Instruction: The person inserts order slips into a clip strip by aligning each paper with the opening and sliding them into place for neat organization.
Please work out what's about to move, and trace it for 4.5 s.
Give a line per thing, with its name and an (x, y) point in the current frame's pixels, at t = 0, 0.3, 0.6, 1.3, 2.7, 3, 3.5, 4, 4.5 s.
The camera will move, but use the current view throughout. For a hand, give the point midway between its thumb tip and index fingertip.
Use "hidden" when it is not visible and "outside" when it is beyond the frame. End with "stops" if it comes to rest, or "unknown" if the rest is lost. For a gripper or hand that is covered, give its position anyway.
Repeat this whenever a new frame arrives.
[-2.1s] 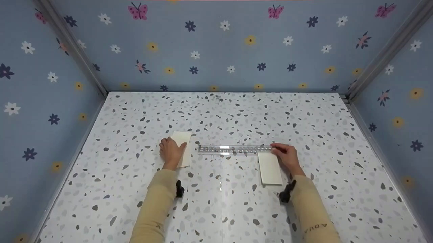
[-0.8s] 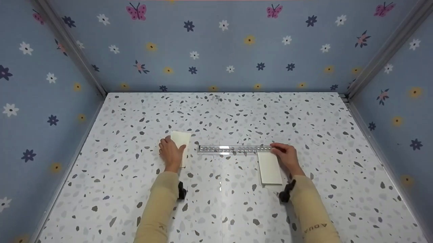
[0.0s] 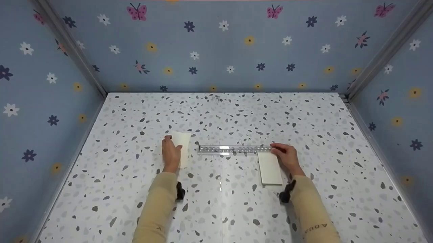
white paper order slip: (179, 149) (180, 150) (181, 150) (182, 152) (193, 165) (196, 167) (199, 169) (202, 169) (206, 169)
left hand: (171, 138) (172, 138) (172, 138) (174, 138) (184, 152) (186, 154) (190, 156) (193, 156) (195, 156)

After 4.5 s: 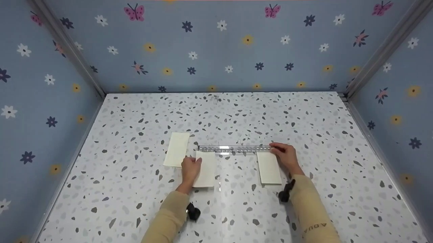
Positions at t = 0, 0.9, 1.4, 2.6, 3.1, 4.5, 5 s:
white paper order slip: (205, 169) (206, 168) (207, 167) (211, 165) (212, 165) (216, 165) (218, 165)
left hand: (194, 156) (194, 155) (197, 154) (199, 152) (201, 152) (206, 153) (207, 152)

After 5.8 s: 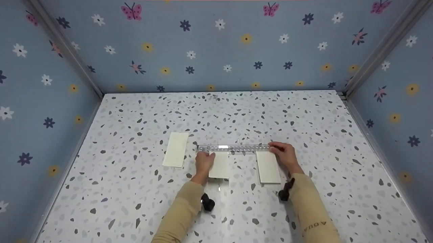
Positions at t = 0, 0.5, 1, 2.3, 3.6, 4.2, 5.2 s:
white paper order slip: (219, 165) (221, 165) (222, 165) (226, 165) (231, 164) (233, 165) (236, 164)
left hand: (207, 152) (210, 153) (210, 153) (214, 153) (218, 153) (221, 149) (224, 149)

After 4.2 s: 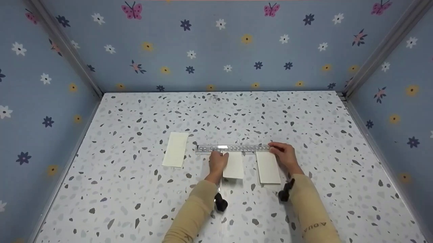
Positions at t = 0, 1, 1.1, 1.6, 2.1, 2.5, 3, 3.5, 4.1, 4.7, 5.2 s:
white paper order slip: (233, 165) (236, 164) (236, 164) (238, 165) (239, 165) (240, 165) (242, 165) (243, 165) (245, 165) stops
left hand: (221, 149) (224, 149) (224, 148) (225, 153) (226, 153) (228, 152) (229, 153) (230, 153) (231, 153) stops

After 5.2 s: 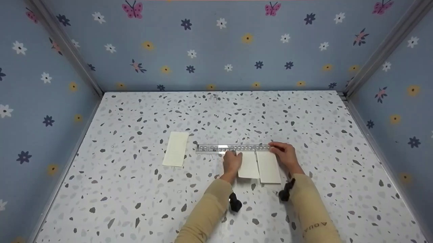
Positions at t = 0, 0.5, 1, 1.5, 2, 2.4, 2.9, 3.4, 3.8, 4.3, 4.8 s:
left hand: (235, 152) (235, 152) (235, 152) (235, 152) (236, 152) (233, 152) (226, 150) (213, 147) (199, 144) (182, 138) (173, 137)

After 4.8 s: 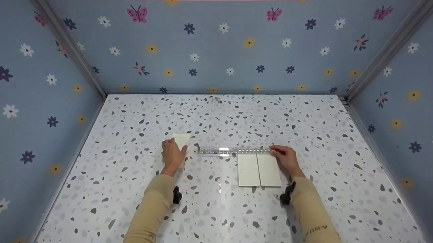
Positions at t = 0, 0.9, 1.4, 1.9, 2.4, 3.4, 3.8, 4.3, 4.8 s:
white paper order slip: (177, 151) (178, 150) (178, 150) (178, 150) (178, 150) (180, 151) (182, 152) (190, 154) (196, 159)
left hand: (175, 139) (173, 141) (173, 142) (172, 141) (172, 140) (174, 139) (174, 138) (182, 143) (188, 148)

